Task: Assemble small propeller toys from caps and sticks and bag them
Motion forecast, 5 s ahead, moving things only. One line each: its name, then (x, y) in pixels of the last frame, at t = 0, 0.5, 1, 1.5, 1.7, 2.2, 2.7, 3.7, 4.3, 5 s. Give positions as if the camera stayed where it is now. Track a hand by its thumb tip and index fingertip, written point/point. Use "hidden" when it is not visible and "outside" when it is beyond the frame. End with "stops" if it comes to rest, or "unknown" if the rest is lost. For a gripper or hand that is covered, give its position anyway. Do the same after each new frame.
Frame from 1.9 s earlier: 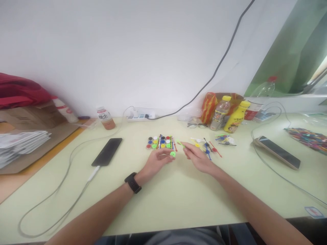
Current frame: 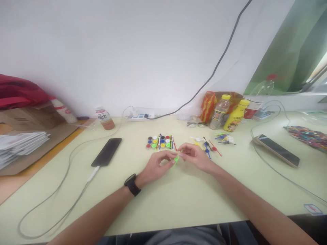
green propeller toy cap: (176, 159) (175, 154) (175, 155) (176, 155) (175, 155) (172, 151) (175, 155) (176, 155) (188, 156) (188, 155)
left hand: (176, 162)/(177, 161) (174, 157)/(173, 152) (174, 157)/(173, 153) (176, 161)/(175, 155) (175, 160)/(174, 155) (173, 155)/(171, 151) (174, 158)/(175, 153) stops
right hand: (179, 155)/(177, 153) (183, 151)/(178, 140) (182, 151)/(187, 158) (177, 158)/(178, 157) (177, 157)/(178, 157) (186, 143)/(194, 162) (176, 157)/(177, 153) (176, 159)/(176, 153) (190, 148)/(190, 143) (187, 155)/(188, 147)

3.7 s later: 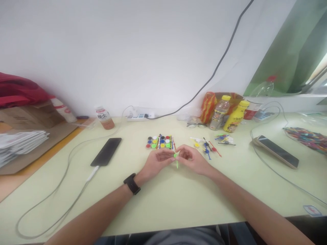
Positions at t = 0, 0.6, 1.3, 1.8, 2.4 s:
green propeller toy cap: (176, 156) (188, 156) (188, 156) (185, 165) (182, 171)
red propeller toy: (214, 149) (214, 149) (214, 151) (205, 158) (200, 160)
left hand: (175, 160)/(174, 154) (175, 159)/(176, 153) (175, 159)/(176, 155) (176, 160)/(176, 153) (185, 185)/(184, 155)
right hand: (176, 159)/(176, 154) (190, 149)/(190, 143) (187, 155)/(188, 148) (185, 169)/(180, 165) (201, 174)/(196, 150)

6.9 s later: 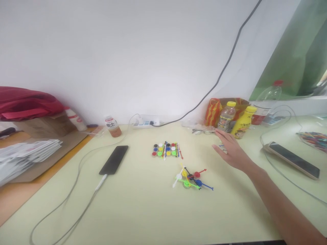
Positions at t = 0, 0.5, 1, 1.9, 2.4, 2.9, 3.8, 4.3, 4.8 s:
clear plastic bag: (205, 129) (206, 133) (197, 152) (178, 142) (173, 138) (176, 151) (180, 144) (179, 144) (176, 148)
right hand: (215, 147)/(214, 132) (218, 145)/(214, 134) (206, 139)/(203, 132) (187, 135)/(191, 138) (187, 139)/(183, 133) (187, 147)/(187, 149) (191, 137)/(191, 138) (187, 138)/(186, 134) (188, 159)/(181, 153)

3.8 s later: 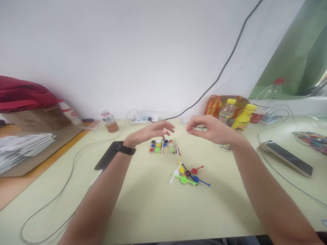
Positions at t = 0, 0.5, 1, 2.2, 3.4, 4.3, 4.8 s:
clear plastic bag: (178, 140) (177, 139) (174, 144) (183, 147) (167, 134) stops
left hand: (169, 133)/(175, 131) (179, 150)/(196, 142) (180, 152)/(189, 145) (184, 166)/(197, 145) (161, 142)/(164, 135) (164, 138)/(169, 137) (166, 140)/(172, 137)
right hand: (190, 133)/(189, 134) (185, 133)/(184, 130) (186, 155)/(179, 149) (205, 181)/(173, 151) (185, 159)/(177, 163) (187, 170)/(180, 173) (186, 172)/(180, 175)

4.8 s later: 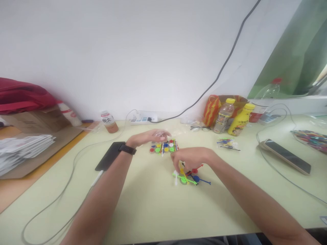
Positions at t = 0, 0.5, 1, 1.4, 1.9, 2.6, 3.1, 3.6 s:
yellow propeller toy: (182, 170) (182, 163) (185, 155) (188, 145) (194, 118) (186, 136) (183, 140) (177, 145)
clear plastic bag: (166, 137) (166, 137) (168, 139) (169, 140) (169, 141) (174, 142) stops
left hand: (166, 140)/(172, 137) (167, 142)/(173, 139) (168, 138)/(175, 140) (167, 136)/(175, 140) (170, 137)/(179, 141) (175, 140)/(184, 143) stops
right hand: (186, 171)/(180, 175) (185, 173)/(182, 172) (191, 170)/(191, 169) (190, 148)/(192, 148) (198, 120)/(200, 119) (192, 133)/(191, 134) (194, 133)/(189, 135) (193, 132)/(187, 134)

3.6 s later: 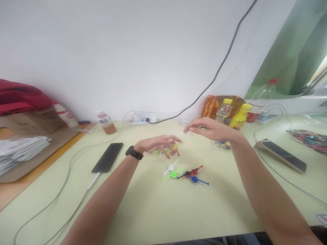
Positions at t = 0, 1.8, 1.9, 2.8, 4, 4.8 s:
yellow propeller toy: (175, 146) hidden hidden (157, 159) (165, 158) (163, 155)
white propeller toy: (171, 167) (171, 167) (171, 167) (171, 168) (177, 132) (163, 144)
clear plastic bag: (172, 143) (173, 143) (172, 143) (165, 146) stops
right hand: (191, 132)/(185, 135) (193, 151)/(178, 142) (190, 145)/(180, 142) (176, 167)/(171, 167) (184, 130)/(180, 132) (167, 131)/(170, 138)

